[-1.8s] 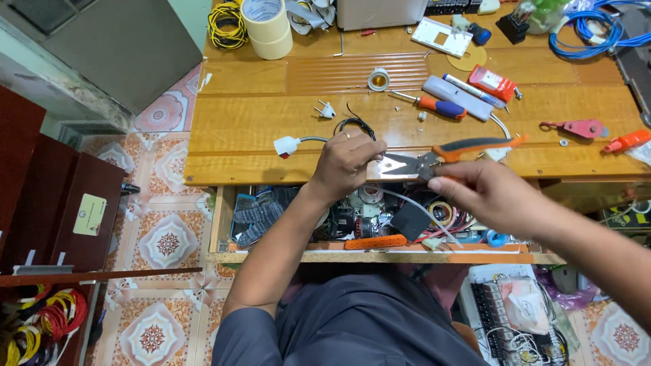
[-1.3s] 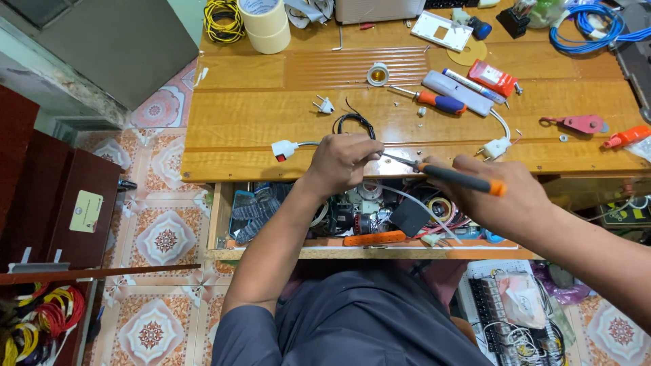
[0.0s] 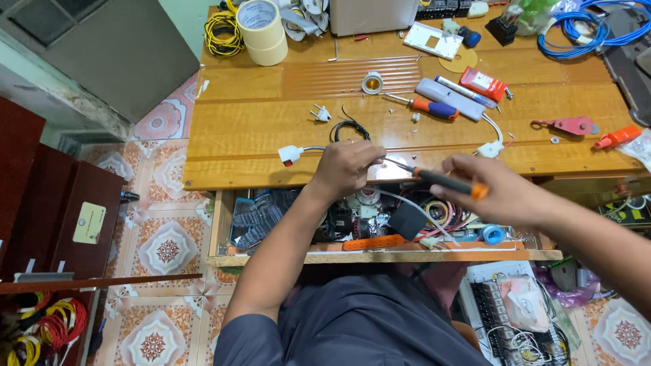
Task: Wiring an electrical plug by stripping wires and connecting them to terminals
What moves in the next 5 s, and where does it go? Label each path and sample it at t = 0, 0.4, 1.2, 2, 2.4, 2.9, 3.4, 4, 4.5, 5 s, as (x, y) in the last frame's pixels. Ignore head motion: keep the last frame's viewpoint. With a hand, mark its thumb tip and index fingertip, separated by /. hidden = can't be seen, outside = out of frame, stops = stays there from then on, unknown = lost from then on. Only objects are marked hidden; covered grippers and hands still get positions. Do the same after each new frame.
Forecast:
orange and black handled snips: (422, 174) (424, 187) (429, 189) (434, 194) (430, 176) (427, 193) (419, 192) (409, 194) (410, 214) (409, 211)
white plug with red switch and short grey cord: (291, 155) (290, 150) (296, 162) (299, 159) (300, 160) (284, 141) (281, 153) (272, 155) (271, 153) (280, 158)
left hand: (366, 158)/(382, 158) (368, 156)/(384, 158) (367, 178)/(380, 175) (385, 166)/(394, 172) (366, 175)/(382, 173) (368, 164)/(379, 168) (356, 186)/(369, 187) (358, 187)/(361, 189) (372, 187)/(367, 193) (352, 209)/(356, 209)
right hand: (432, 192)/(443, 194) (442, 198)/(432, 195) (442, 191)/(452, 194) (453, 189)/(463, 209) (459, 197)/(435, 177) (448, 193)/(438, 204) (440, 215)/(435, 193) (439, 208)/(425, 196) (430, 213)/(428, 232) (422, 221)/(417, 207)

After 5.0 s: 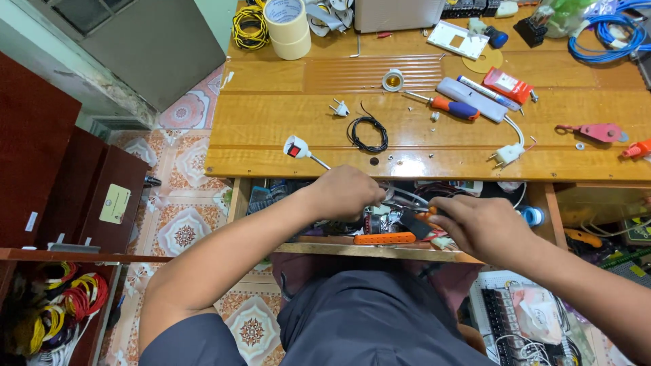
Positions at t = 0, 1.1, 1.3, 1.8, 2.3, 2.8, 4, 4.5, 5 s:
orange and black handled snips: (422, 207) (410, 146) (404, 151) (409, 158) (407, 156) (397, 147) (414, 133) stops
white plug with red switch and short grey cord: (297, 148) (289, 147) (311, 132) (318, 124) (326, 116) (304, 127) (302, 160) (306, 167) (312, 139)
left hand: (365, 204)/(369, 203) (377, 116)/(385, 111) (377, 116)/(385, 115) (377, 126)/(386, 129) (382, 132)/(385, 127) (377, 126)/(373, 118) (377, 129)/(378, 119) (381, 131)/(382, 122) (379, 133)/(381, 128)
right hand: (434, 218)/(431, 204) (430, 155)/(421, 149) (425, 164)/(413, 153) (430, 169)/(426, 157) (427, 167)/(421, 154) (416, 157)/(409, 147) (381, 123)/(382, 119) (386, 125)/(388, 125) (398, 129)/(399, 128)

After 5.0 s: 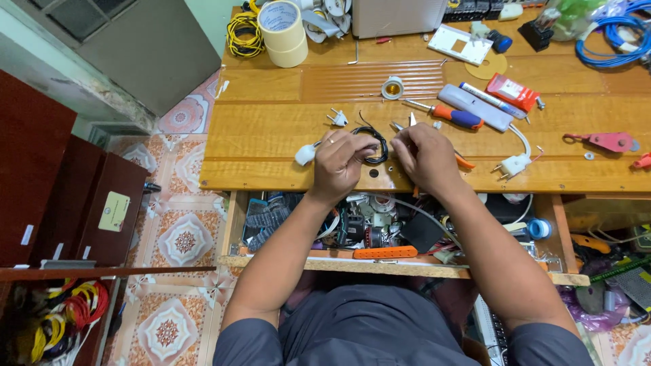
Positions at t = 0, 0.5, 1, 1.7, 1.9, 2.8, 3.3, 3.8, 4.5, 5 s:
orange and black handled snips: (417, 142) (411, 143) (417, 138) (392, 152) (394, 155) (399, 160) (400, 182) (389, 193) (381, 183) (385, 184)
white plug with red switch and short grey cord: (306, 155) (324, 142) (296, 157) (286, 137) (286, 137) (289, 132) (283, 143) (289, 140) (286, 133) (285, 136)
left hand: (377, 148)/(379, 141) (370, 153)/(379, 150) (363, 141)/(367, 137) (358, 139)/(363, 133) (359, 139)/(363, 133) (366, 146)/(367, 142) (364, 169)/(358, 167) (358, 175)/(353, 176) (355, 170)/(349, 171) (352, 173)/(343, 176)
right hand: (397, 140)/(398, 138) (406, 135)/(411, 131) (431, 147)/(437, 131) (404, 158)/(400, 138) (406, 159)/(400, 138) (413, 166)/(411, 151) (418, 191)/(409, 174) (404, 194)/(397, 196) (404, 187)/(393, 189) (396, 191)/(394, 179)

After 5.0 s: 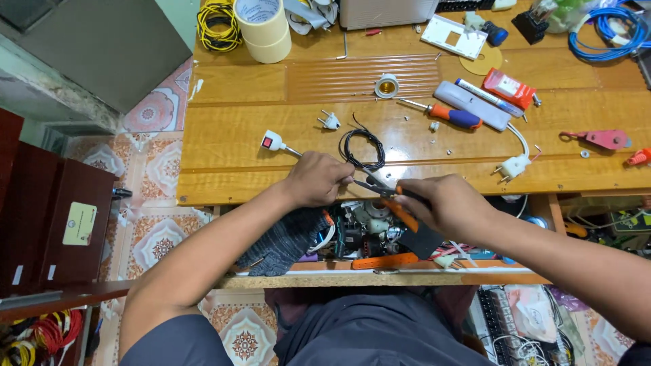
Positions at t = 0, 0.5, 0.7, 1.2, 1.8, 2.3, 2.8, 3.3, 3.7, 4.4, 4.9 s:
orange and black handled snips: (390, 194) (390, 187) (406, 187) (441, 198) (421, 202) (432, 200) (428, 207) (428, 209) (428, 216) (431, 219) (431, 225)
white plug with red switch and short grey cord: (274, 141) (261, 152) (237, 137) (291, 160) (290, 170) (291, 162) (297, 171) (295, 158) (301, 174) (296, 166) (303, 179)
left hand: (349, 180)/(339, 182) (345, 171)/(343, 175) (343, 153)/(341, 166) (372, 180)/(375, 194) (368, 189)/(369, 192) (369, 188)/(372, 191) (366, 200)/(375, 200) (375, 195)/(379, 193) (375, 200)/(380, 202) (379, 199)/(372, 202) (380, 206)/(385, 199)
right hand: (400, 200)/(396, 186) (402, 206)/(396, 184) (435, 207)/(405, 189) (462, 218)/(458, 248) (446, 230)/(468, 212) (454, 212)/(442, 235) (449, 234)/(453, 214) (445, 229)/(445, 250) (481, 230)/(443, 206) (452, 224)/(443, 242) (459, 228)/(447, 206)

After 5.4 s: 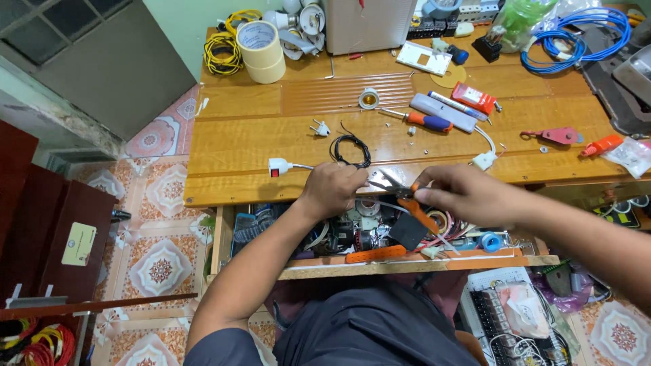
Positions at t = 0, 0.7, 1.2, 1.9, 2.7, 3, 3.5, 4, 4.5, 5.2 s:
orange and black handled snips: (403, 192) (401, 184) (392, 169) (396, 187) (400, 188) (398, 191) (401, 187) (399, 178) stops
white plug with red switch and short grey cord: (280, 167) (285, 174) (271, 165) (286, 174) (288, 170) (287, 167) (287, 171) (280, 148) (270, 136) (285, 155)
left hand: (355, 182)/(360, 183) (359, 185)/(359, 183) (356, 167)/(351, 168) (359, 184)/(363, 179) (361, 187)/(355, 189) (361, 187)/(355, 188) (358, 186)/(355, 190) (359, 175)/(358, 167) (342, 153)/(352, 153) (353, 160)/(359, 158)
right hand: (421, 194)/(415, 198) (426, 206)/(408, 192) (421, 177)/(405, 170) (434, 204)/(420, 195) (424, 203)/(415, 196) (420, 210)/(408, 196) (422, 203)/(409, 192) (412, 205)/(406, 192) (406, 196)/(403, 210) (407, 205)/(398, 192)

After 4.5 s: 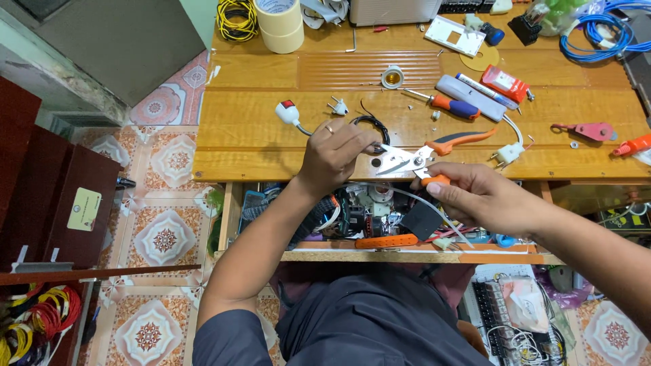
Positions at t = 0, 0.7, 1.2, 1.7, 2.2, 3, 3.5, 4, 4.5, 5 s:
orange and black handled snips: (421, 161) (419, 164) (405, 164) (401, 167) (411, 170) (409, 165) (421, 173) (413, 172) (413, 171) (420, 124)
white plug with red switch and short grey cord: (288, 113) (303, 135) (306, 134) (326, 125) (347, 115) (304, 141) (313, 145) (330, 134) (354, 118) (260, 95)
left hand: (364, 137)/(375, 137) (374, 145)/(381, 143) (364, 140)/(374, 138) (360, 142)/(371, 138) (358, 142)/(370, 144) (369, 140)/(374, 137) (372, 161)/(379, 166) (365, 145)/(377, 152) (368, 147)/(378, 154) (352, 128)/(339, 123)
right hand: (430, 187)/(425, 201) (428, 196)/(419, 182) (413, 193)/(401, 189) (408, 195)/(391, 193) (409, 199)/(407, 184) (430, 185)/(434, 188) (442, 197)/(430, 184) (427, 201)/(406, 202) (420, 203)/(412, 186) (421, 147)/(420, 134)

